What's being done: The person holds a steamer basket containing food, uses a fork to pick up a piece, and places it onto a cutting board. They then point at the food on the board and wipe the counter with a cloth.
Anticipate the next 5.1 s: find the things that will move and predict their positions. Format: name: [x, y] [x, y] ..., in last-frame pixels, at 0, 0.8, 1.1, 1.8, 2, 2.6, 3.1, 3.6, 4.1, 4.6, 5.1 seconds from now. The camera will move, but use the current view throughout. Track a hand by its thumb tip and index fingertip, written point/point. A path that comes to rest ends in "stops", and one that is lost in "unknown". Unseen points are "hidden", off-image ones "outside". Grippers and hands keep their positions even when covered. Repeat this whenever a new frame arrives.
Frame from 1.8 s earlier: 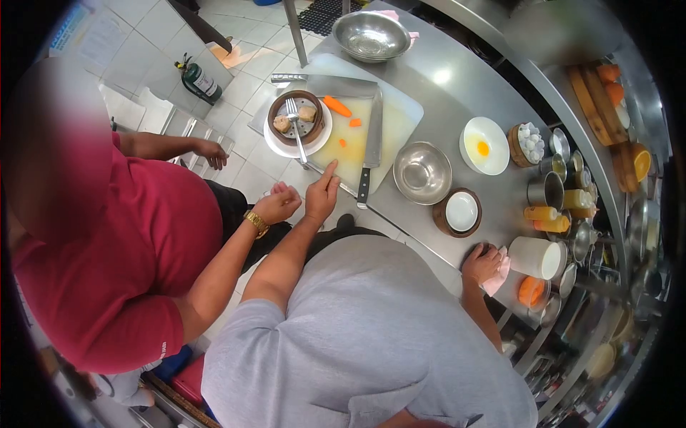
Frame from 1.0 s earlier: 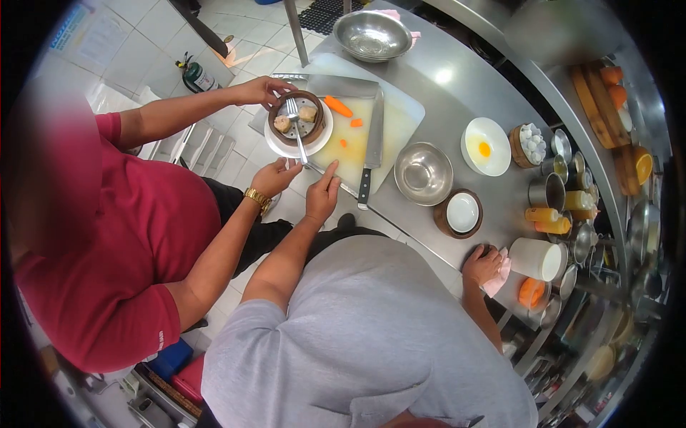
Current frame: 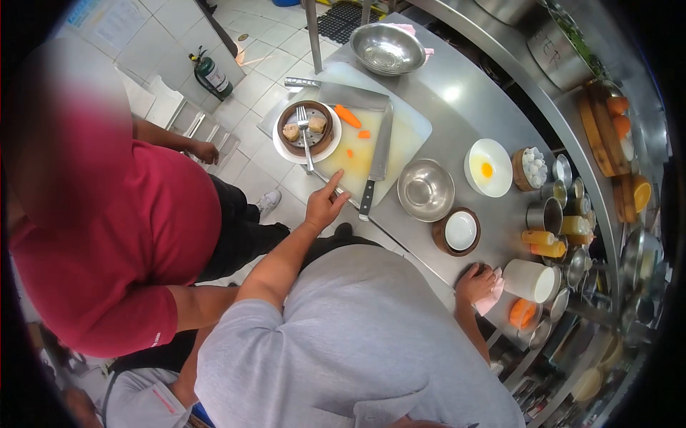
pink cloth: [490, 294] [489, 295] [490, 298] [492, 300] [493, 301] [493, 298] [453, 279] [397, 289] [471, 277] [485, 277] [483, 283]
left hand: [348, 195]/[341, 171] [348, 196]/[339, 171] [350, 198]/[340, 172] [369, 287]/[362, 281] [355, 304]/[349, 302] [331, 337]/[327, 329] [311, 295]/[306, 287] [279, 327]/[277, 331] [322, 325]/[318, 321] [337, 342]/[333, 341] [360, 352]/[353, 348]
right hand: [477, 264]/[487, 267] [478, 267]/[488, 267] [479, 267]/[487, 269] [471, 274]/[481, 269] [467, 278]/[476, 272] [473, 304]/[482, 297] [435, 287]/[438, 279] [405, 289]/[411, 286] [463, 282]/[472, 263] [460, 288]/[476, 274] [460, 295]/[473, 280]

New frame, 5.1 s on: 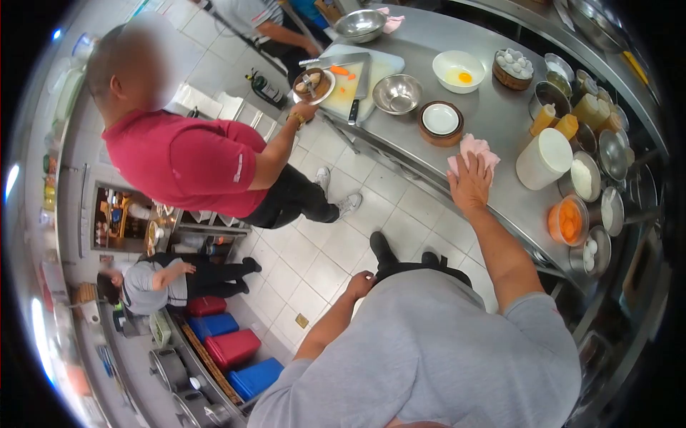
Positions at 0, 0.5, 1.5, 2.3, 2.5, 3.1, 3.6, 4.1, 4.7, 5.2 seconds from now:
pink cloth: [474, 157] [459, 164] [455, 165] [451, 165] [452, 164] [451, 165] [449, 165] stops
left hand: [377, 278]/[373, 278] [370, 288]/[368, 289] stops
right hand: [452, 175]/[461, 156] [451, 182]/[458, 156] [456, 185]/[448, 159] [454, 186]/[447, 160] [453, 185]/[447, 160] [452, 186]/[447, 161] stops

